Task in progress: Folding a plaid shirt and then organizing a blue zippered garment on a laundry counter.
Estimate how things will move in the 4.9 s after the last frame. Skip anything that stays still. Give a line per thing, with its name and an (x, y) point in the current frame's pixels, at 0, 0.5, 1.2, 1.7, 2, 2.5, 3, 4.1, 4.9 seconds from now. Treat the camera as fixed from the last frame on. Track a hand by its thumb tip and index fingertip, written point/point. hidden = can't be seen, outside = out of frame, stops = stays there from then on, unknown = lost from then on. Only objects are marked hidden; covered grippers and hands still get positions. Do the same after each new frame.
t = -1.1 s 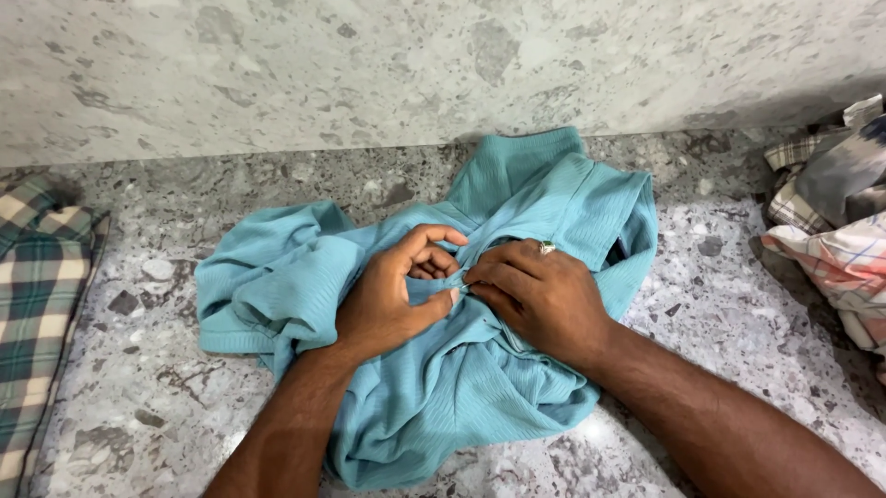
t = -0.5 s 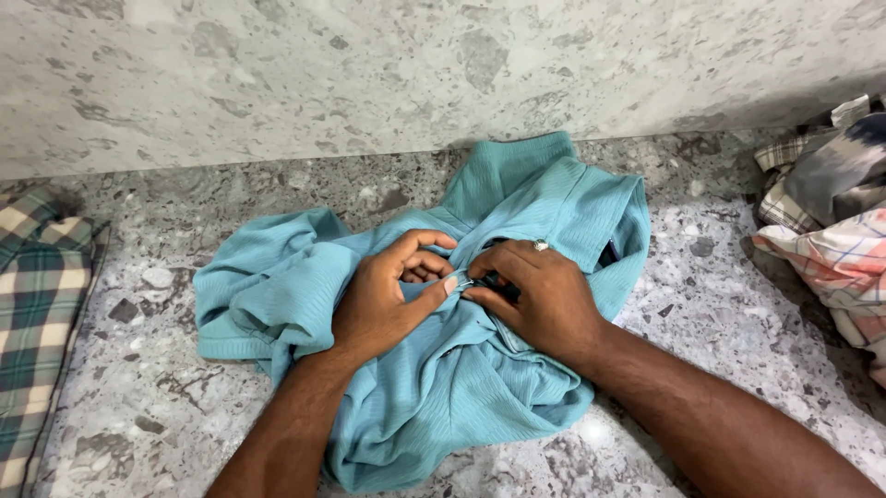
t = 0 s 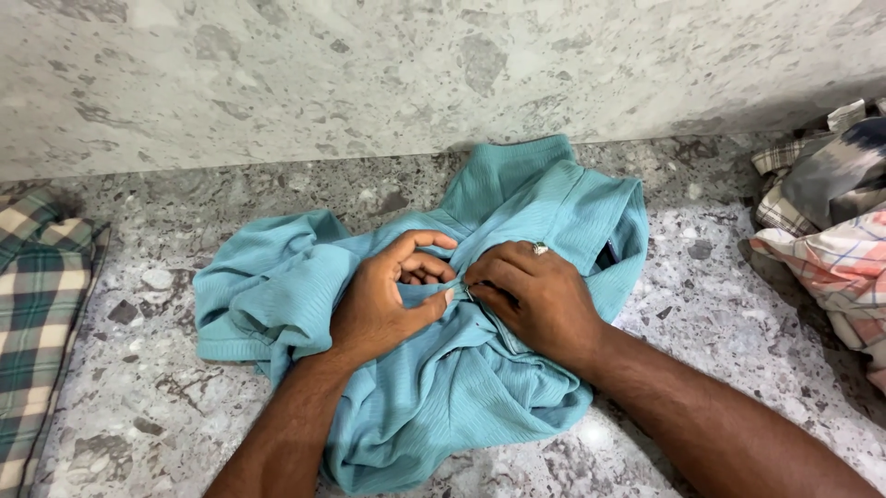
left hand: (450, 299)/(452, 248) (446, 297)/(448, 247) (458, 292)/(444, 278) (443, 264)/(427, 257) (450, 275)/(431, 238) (455, 303)/(444, 281) (454, 290)/(437, 273) (455, 305)/(466, 264) (465, 295)/(458, 270)
right hand: (474, 294)/(476, 281) (468, 302)/(483, 282) (487, 283)/(493, 272) (539, 239)/(546, 235) (525, 255)/(530, 249) (486, 299)/(494, 283) (493, 285)/(498, 273) (504, 284)/(509, 243) (500, 288)/(506, 271)

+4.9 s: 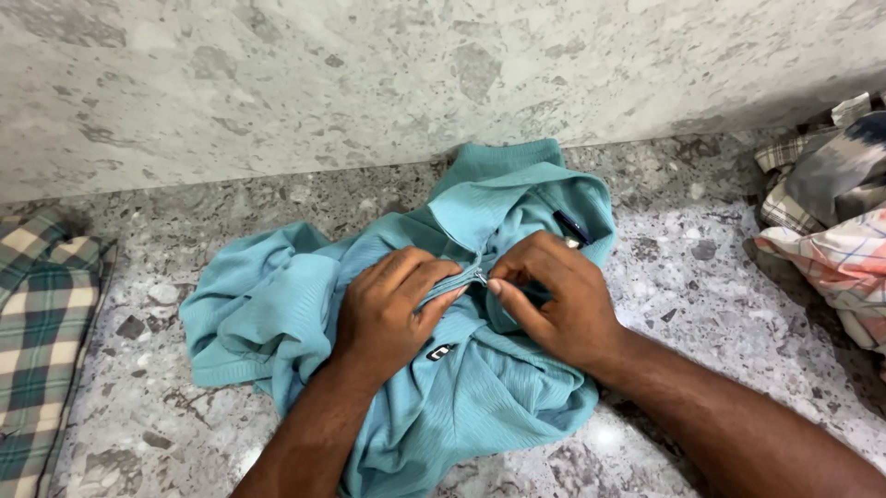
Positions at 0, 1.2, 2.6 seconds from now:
right hand: (494, 286)/(500, 269) (490, 278)/(492, 267) (586, 179)/(584, 171)

